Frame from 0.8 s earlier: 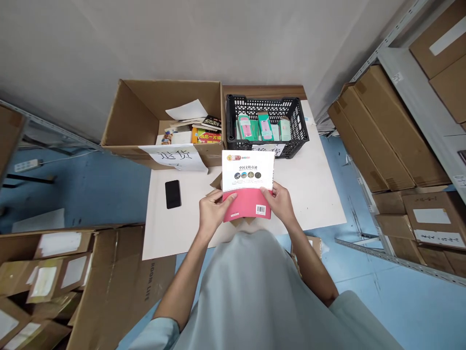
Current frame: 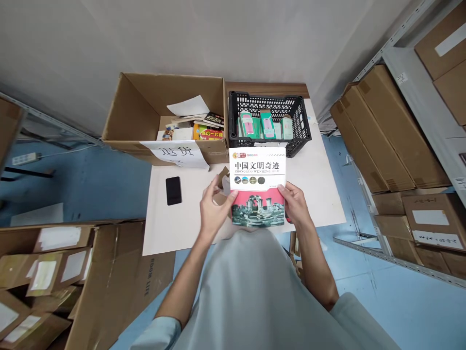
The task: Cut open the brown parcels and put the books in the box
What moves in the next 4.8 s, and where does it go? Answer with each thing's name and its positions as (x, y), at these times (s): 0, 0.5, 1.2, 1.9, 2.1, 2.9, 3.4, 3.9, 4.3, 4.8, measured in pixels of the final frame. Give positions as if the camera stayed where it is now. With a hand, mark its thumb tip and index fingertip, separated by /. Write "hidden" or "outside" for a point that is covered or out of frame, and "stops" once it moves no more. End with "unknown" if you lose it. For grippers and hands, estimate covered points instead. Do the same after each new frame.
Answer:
pink and white book: (258, 187) (258, 186) (261, 187) (250, 190) (249, 190) (240, 196) (198, 94) (194, 119) stops
opened brown carton with white padding: (222, 185) (222, 185) (222, 185) (222, 185) (222, 185) (222, 185) (222, 185) (222, 185) (239, 193) (244, 213)
left hand: (241, 193)/(228, 178) (241, 200)/(235, 193) (231, 194)/(222, 189) (232, 189)/(225, 195) (231, 188)/(224, 195) (220, 194)/(219, 190) (149, 106)/(142, 96) (210, 177)/(207, 177) (220, 186)/(221, 182) (221, 209)/(221, 209)
right hand: (276, 184)/(268, 183) (279, 186)/(271, 186) (278, 191)/(276, 186) (275, 188)/(275, 193) (275, 187)/(274, 195) (259, 193)/(258, 183) (214, 89)/(215, 89) (263, 194)/(266, 195) (253, 210)/(254, 216) (269, 224)/(266, 224)

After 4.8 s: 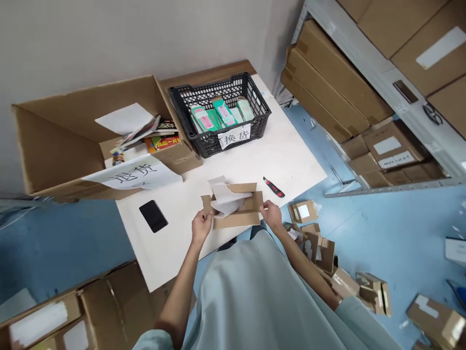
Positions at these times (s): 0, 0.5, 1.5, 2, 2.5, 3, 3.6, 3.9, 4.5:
opened brown carton with white padding: (233, 205) (275, 238) outside (382, 324) hidden hidden hidden hidden hidden
left hand: (211, 211)/(211, 213) (253, 231)/(251, 230) outside/(417, 349) (353, 287)/(342, 276) (295, 281)/(285, 266) outside/(170, 349) outside outside outside
right hand: (262, 206)/(260, 207) (301, 255)/(296, 255) outside (381, 328)/(375, 315) (335, 272)/(328, 263) (230, 294)/(226, 282) (158, 238)/(156, 233) (156, 219)/(156, 215) (131, 239)/(137, 232)

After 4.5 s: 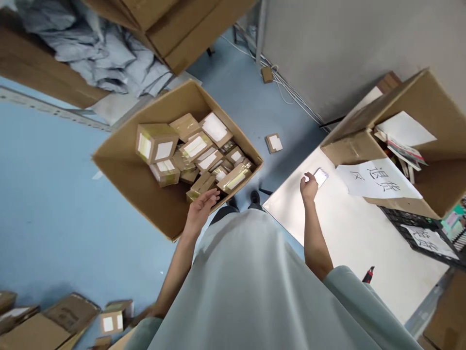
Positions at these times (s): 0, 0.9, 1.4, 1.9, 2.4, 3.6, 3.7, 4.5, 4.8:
thick brown parcel with white labels: (155, 143) (155, 143) (154, 148) (148, 165) (182, 162) (333, 228) stops
right hand: (303, 178)/(302, 174) (199, 168)/(197, 166) (197, 163)/(196, 162) (154, 168)/(164, 158) (205, 190)/(218, 167) (314, 228)/(318, 214) (299, 219)/(300, 206) (204, 190)/(203, 185) (204, 190)/(204, 185)

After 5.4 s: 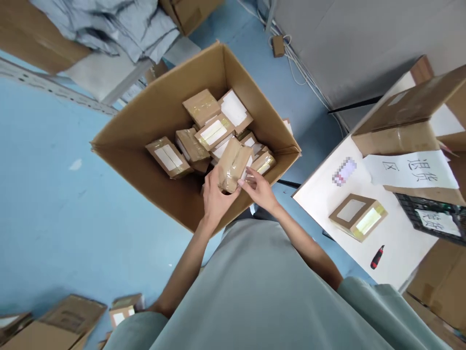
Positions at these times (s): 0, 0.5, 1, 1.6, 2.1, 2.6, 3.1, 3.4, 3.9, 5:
narrow brown taped parcel: (233, 164) (322, 183) (355, 210) (362, 219) stops
brown parcel with yellow-taped label: (214, 132) (214, 132) (214, 132) (214, 132) (214, 132) (214, 132) (213, 132) (214, 135) (243, 161) (367, 217)
left hand: (240, 188)/(220, 166) (321, 202)/(319, 186) (352, 221)/(356, 213) (343, 215)/(341, 208) (271, 195)/(269, 189) (222, 178)/(220, 174) (208, 151)/(202, 148) (212, 151)/(206, 147) (231, 181)/(228, 177) (369, 241)/(356, 237)
right hand: (238, 182)/(244, 167) (334, 208)/(328, 198) (363, 230)/(357, 221) (352, 216)/(346, 208) (300, 190)/(294, 185) (259, 169)/(255, 164) (228, 130)/(229, 126) (227, 131)/(229, 129) (270, 160)/(268, 147) (377, 213)/(375, 201)

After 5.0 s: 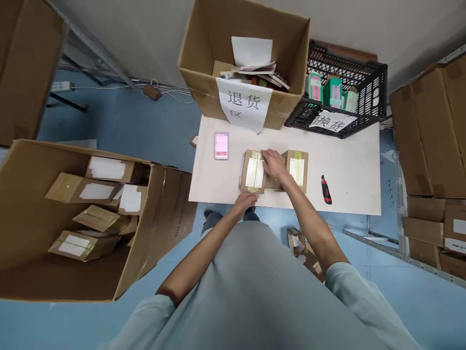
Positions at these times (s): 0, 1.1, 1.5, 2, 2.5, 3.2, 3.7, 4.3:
thick brown parcel with white labels: (296, 170) (317, 160) (339, 148) stops
narrow brown taped parcel: (274, 178) (296, 161) (318, 149) (310, 151) (311, 170) (294, 190) (260, 184) (262, 181)
brown parcel with yellow-taped label: (253, 172) (279, 158) (302, 145) (307, 146) stops
left hand: (263, 194)/(257, 197) (276, 168)/(271, 163) (299, 156)/(292, 150) (330, 172)/(318, 168) (333, 188)/(323, 185) (287, 199)/(283, 198) (242, 190)/(242, 183) (248, 188)/(247, 182)
right hand: (265, 161)/(261, 151) (308, 175)/(322, 169) (332, 163)/(342, 158) (315, 140)/(311, 133) (315, 160)/(311, 158) (309, 186)/(307, 189) (278, 190)/(274, 183) (273, 191)/(272, 189)

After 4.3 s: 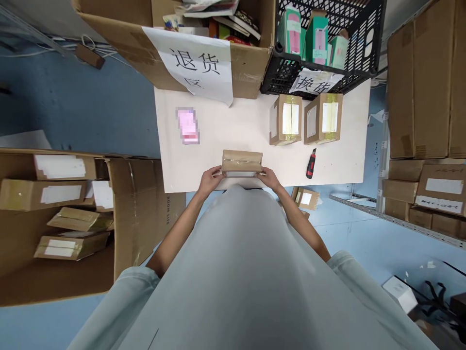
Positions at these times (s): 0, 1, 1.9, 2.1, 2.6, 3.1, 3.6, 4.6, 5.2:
narrow brown taped parcel: (242, 163) (244, 161) (243, 165) (244, 163) (244, 169) (253, 165) (246, 166) (232, 164) (243, 167)
left hand: (225, 174)/(225, 167) (227, 176)/(227, 172) (227, 177)/(225, 166) (229, 174)/(228, 166) (226, 173)/(225, 170) (243, 179)/(243, 171) (234, 179)/(231, 170) (216, 177)/(215, 174) (223, 174)/(223, 166)
right hand: (254, 174)/(253, 171) (263, 171)/(260, 169) (262, 177)/(259, 168) (260, 173)/(258, 168) (262, 168)/(260, 168) (272, 171)/(270, 170) (264, 172)/(263, 171) (239, 175)/(245, 171) (258, 170)/(259, 168)

